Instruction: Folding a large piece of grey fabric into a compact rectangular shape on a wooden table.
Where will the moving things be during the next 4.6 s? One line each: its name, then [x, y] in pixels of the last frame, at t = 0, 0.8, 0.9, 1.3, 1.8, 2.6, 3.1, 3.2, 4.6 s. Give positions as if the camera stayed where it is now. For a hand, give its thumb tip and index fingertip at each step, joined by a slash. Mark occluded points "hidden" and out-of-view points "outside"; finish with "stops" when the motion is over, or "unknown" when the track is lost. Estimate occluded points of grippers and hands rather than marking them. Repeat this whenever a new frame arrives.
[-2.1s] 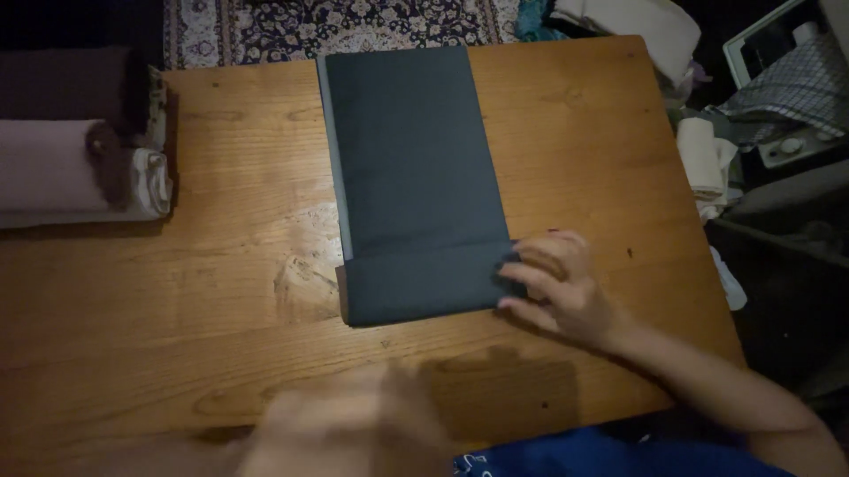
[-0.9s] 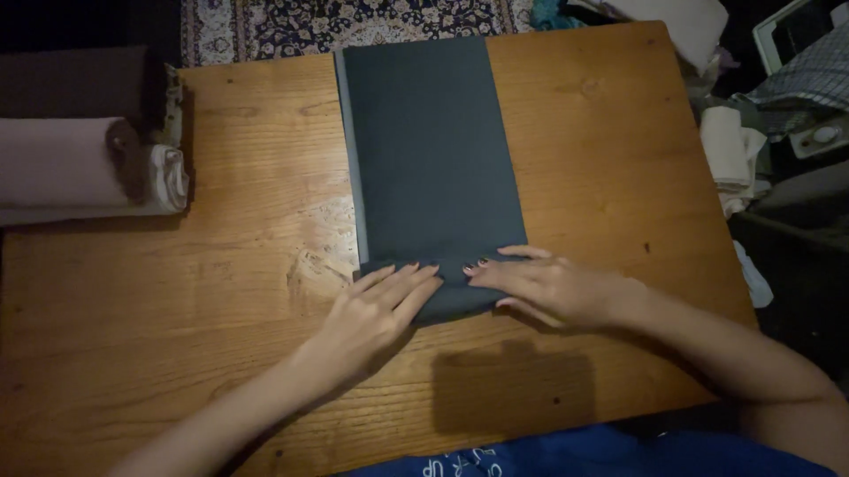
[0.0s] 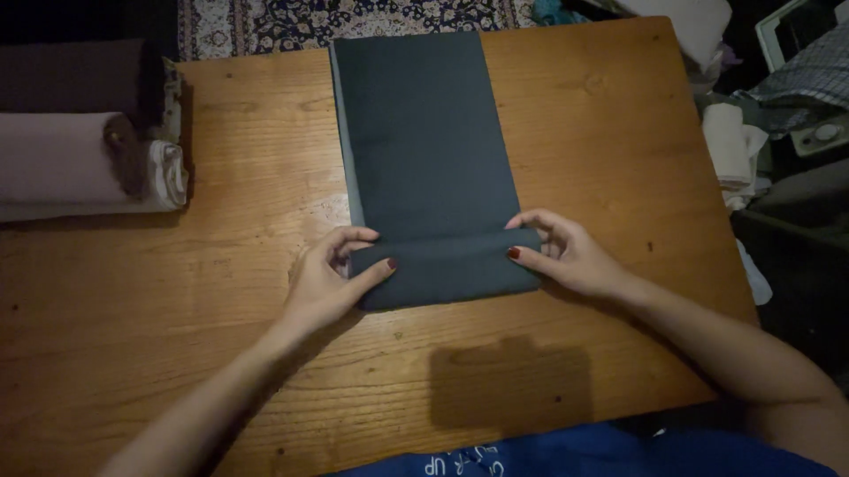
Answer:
left hand: [387, 268]/[374, 236] [416, 295]/[395, 243] [449, 309]/[432, 242] [502, 301]/[499, 226] [519, 293]/[505, 225] [364, 275]/[322, 245] [361, 285]/[354, 277] [360, 284]/[337, 254] [380, 315]/[376, 276]
right hand: [512, 258]/[505, 235] [530, 290]/[522, 276] [532, 288]/[524, 277] [530, 264]/[520, 254] [524, 255]/[519, 254] [544, 258]/[536, 223] [531, 279]/[543, 286] [529, 275]/[534, 236] [521, 283]/[512, 269]

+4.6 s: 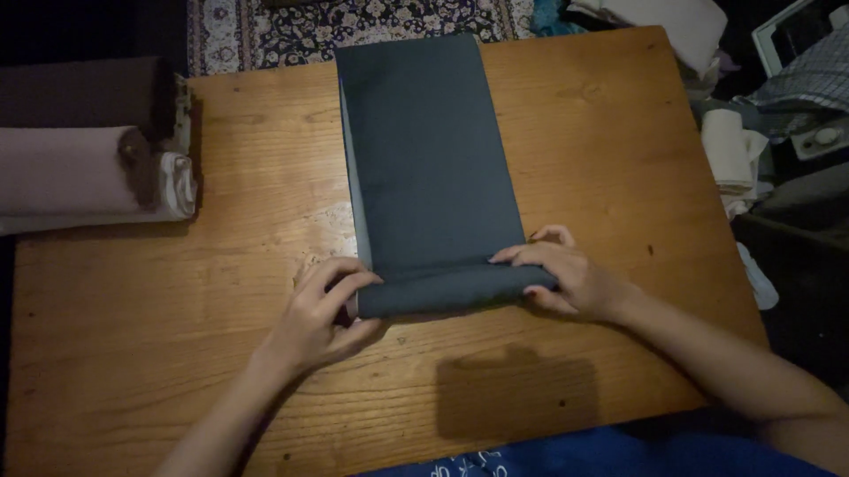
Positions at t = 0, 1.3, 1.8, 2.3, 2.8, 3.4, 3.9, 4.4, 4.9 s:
dark grey fabric: [432, 180] [434, 196] [436, 202] [432, 203] [432, 203] [435, 227] [436, 229] [432, 219] [429, 209]
left hand: [381, 322]/[376, 283] [397, 336]/[389, 281] [372, 287]/[362, 256] [379, 288]/[361, 253] [379, 316]/[379, 258] [365, 277]/[351, 266] [377, 295]/[381, 272] [369, 295]/[366, 253] [357, 219]/[341, 197]
right hand: [521, 289]/[512, 275] [523, 311]/[505, 270] [527, 261]/[527, 236] [516, 257]/[524, 223] [520, 287]/[499, 251] [519, 245]/[527, 222] [525, 266]/[493, 260] [521, 270]/[511, 235] [509, 196]/[519, 165]

